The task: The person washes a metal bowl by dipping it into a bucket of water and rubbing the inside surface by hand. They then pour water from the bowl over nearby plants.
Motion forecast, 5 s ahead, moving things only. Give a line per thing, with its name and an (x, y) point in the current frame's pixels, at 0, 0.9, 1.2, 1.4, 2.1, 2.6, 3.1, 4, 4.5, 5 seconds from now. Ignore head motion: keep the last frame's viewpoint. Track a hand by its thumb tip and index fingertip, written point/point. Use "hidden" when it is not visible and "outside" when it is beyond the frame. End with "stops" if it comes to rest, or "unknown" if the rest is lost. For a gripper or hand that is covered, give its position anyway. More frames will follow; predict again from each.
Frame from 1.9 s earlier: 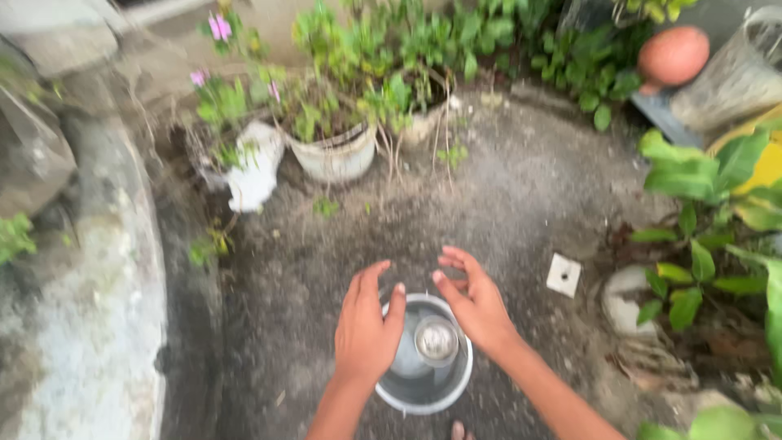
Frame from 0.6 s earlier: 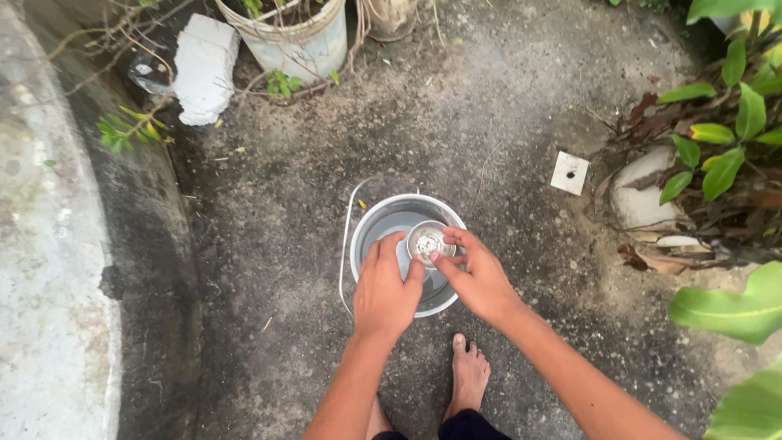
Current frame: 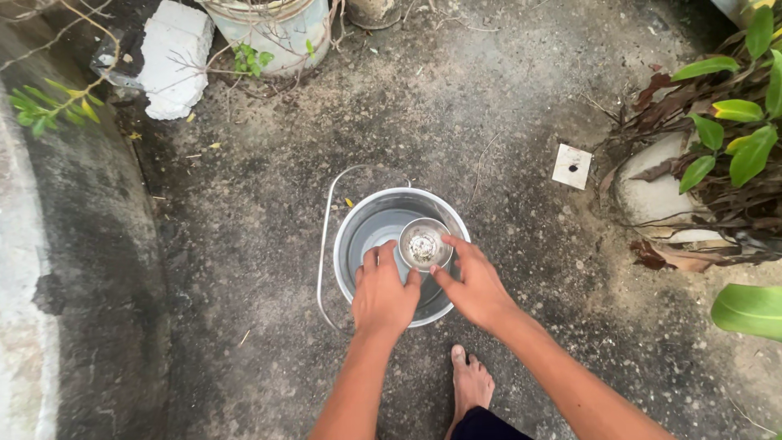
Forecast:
small steel bowl: (425, 244) (425, 244) (423, 242) (425, 245) (418, 249) (401, 250) (401, 258) (398, 6) outside hidden
left hand: (415, 273)/(391, 242) (413, 269)/(390, 247) (413, 263)/(391, 245) (413, 256)/(389, 240) (400, 254)/(390, 232) (388, 264)/(377, 235) (383, 275)/(373, 240) (352, 22)/outside outside unknown
right hand: (436, 270)/(447, 237) (428, 278)/(436, 242) (428, 271)/(435, 238) (429, 269)/(437, 237) (428, 260)/(435, 239) (415, 265)/(428, 237) (416, 261)/(421, 232) (457, 15)/outside outside unknown

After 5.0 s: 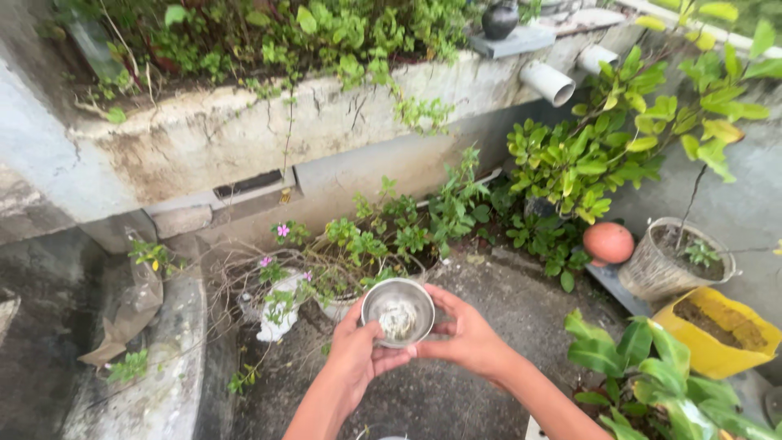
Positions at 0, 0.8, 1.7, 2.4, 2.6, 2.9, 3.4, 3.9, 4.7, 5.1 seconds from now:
small steel bowl: (397, 313) (364, 267) (360, 195) (327, 164) (319, 158) (308, 148) (309, 143) (310, 135) (309, 124) (306, 120)
left hand: (380, 333)/(376, 293) (345, 282)/(346, 247) (358, 220)/(333, 175) (325, 185)/(307, 151) (319, 180)/(300, 148) (309, 172)/(290, 140) (309, 162)/(292, 139) (310, 149)/(291, 131) (307, 134)/(287, 122) (306, 133)/(280, 117)
right hand: (411, 349)/(417, 283) (369, 299)/(384, 232) (369, 209)/(373, 168) (340, 186)/(343, 150) (330, 179)/(331, 143) (319, 167)/(325, 133) (319, 159)/(326, 132) (321, 148)/(331, 128) (317, 133)/(330, 118) (316, 131)/(329, 113)

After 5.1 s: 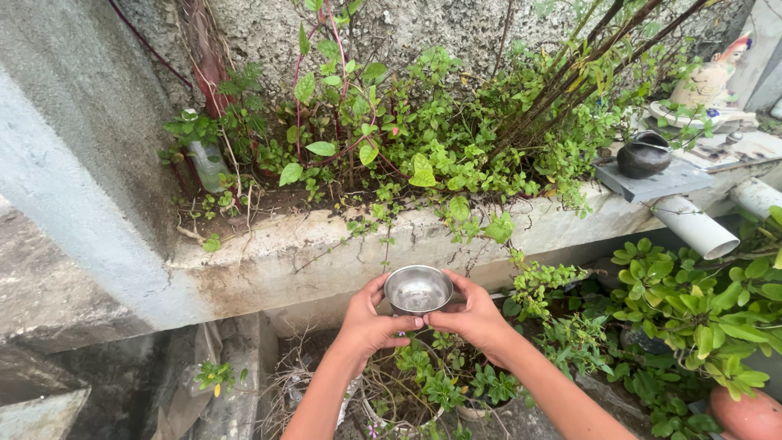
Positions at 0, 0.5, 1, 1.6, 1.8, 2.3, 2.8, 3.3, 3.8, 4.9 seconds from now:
small steel bowl: (418, 291) (416, 289) (416, 288) (417, 288) (417, 285) (415, 280) (415, 273) (414, 311) (411, 326) (413, 339)
left hand: (419, 325)/(385, 275) (418, 322)/(386, 272) (420, 319)/(391, 272) (419, 315)/(390, 272) (419, 312)/(394, 271) (415, 304)/(396, 268) (415, 304)/(391, 259) (406, 343)/(391, 296) (402, 359)/(385, 312) (417, 366)/(389, 323)
right hand: (430, 316)/(443, 273) (425, 315)/(440, 273) (423, 310)/(430, 277) (424, 307)/(431, 277) (423, 306)/(431, 277) (423, 296)/(433, 269) (425, 293)/(437, 260) (431, 325)/(437, 295) (426, 349)/(432, 311) (423, 367)/(435, 324)

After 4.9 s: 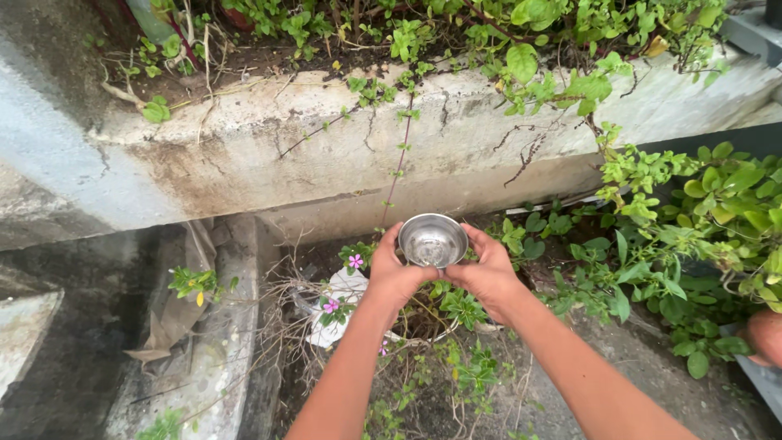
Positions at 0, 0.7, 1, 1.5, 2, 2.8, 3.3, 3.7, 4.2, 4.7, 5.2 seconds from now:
small steel bowl: (433, 242) (434, 254) (431, 254) (429, 261) (430, 262) (429, 264) (428, 263) (431, 260) (433, 263) (436, 267) (435, 271)
left hand: (437, 271)/(404, 225) (437, 284)/(416, 239) (435, 281)/(408, 238) (429, 289)/(410, 246) (431, 290)/(406, 244) (431, 288)/(403, 247) (433, 280)/(401, 247) (435, 284)/(402, 243) (436, 290)/(404, 245) (437, 297)/(409, 248) (438, 302)/(407, 252)
right hand: (444, 272)/(459, 226) (443, 284)/(459, 239) (443, 283)/(456, 241) (451, 285)/(453, 250) (450, 284)/(453, 251) (453, 281)/(454, 252) (452, 272)/(452, 251) (454, 275)/(454, 248) (454, 279)/(457, 248) (452, 283)/(460, 250) (446, 299)/(460, 256)

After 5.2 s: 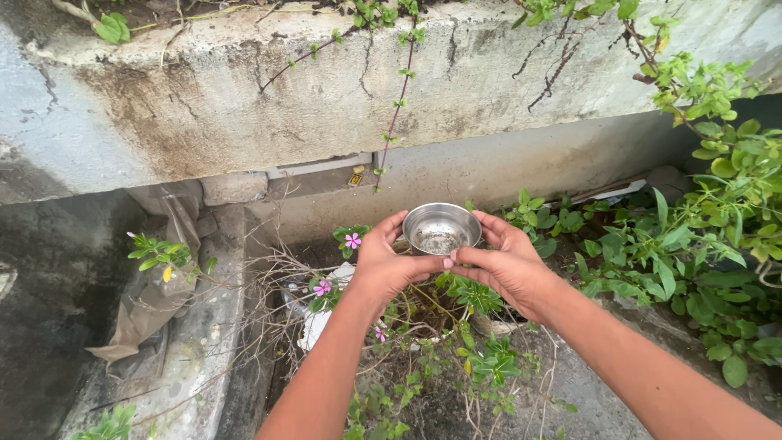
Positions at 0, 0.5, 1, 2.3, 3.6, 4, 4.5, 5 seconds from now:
small steel bowl: (441, 230) (445, 234) (445, 235) (438, 233) (429, 210) (430, 193) (434, 185) (438, 190)
left hand: (447, 261)/(408, 213) (452, 261)/(407, 220) (454, 256)/(406, 218) (447, 250)/(401, 216) (438, 217)/(401, 185) (435, 192)/(402, 166) (442, 180)/(407, 161) (444, 185)/(407, 163)
right hand: (457, 257)/(470, 214) (463, 252)/(474, 221) (462, 249)/(468, 224) (452, 242)/(458, 221) (461, 208)/(461, 196) (465, 184)/(458, 187) (472, 173)/(469, 178) (474, 177)/(470, 180)

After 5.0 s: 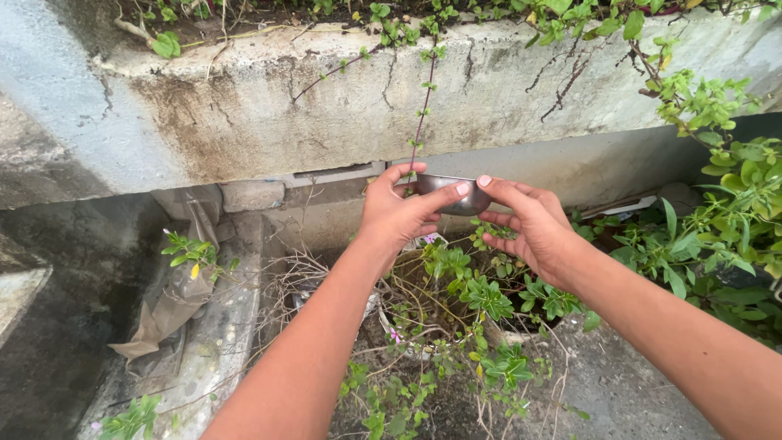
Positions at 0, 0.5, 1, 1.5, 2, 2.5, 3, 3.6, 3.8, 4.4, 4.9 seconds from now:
small steel bowl: (452, 194) (453, 202) (454, 208) (457, 213) (461, 219) (457, 223) (455, 216) (456, 214) (456, 218) (456, 226) (462, 216)
left hand: (459, 189)/(423, 170) (461, 203)/(422, 175) (463, 209)/(418, 180) (466, 216)/(431, 194) (467, 226)/(422, 199) (468, 224)/(421, 201) (463, 210)/(431, 197) (463, 208)/(437, 200) (462, 212)/(425, 200) (464, 219)/(424, 207) (467, 209)/(438, 204)
right hand: (486, 182)/(482, 186) (486, 194)/(481, 192) (489, 201)/(484, 198) (488, 211)/(489, 201) (488, 218)/(493, 206) (488, 218)/(490, 212) (485, 206)/(484, 210) (482, 204)/(486, 209) (482, 207)/(485, 212) (484, 214)/(485, 217) (496, 207)/(491, 209)

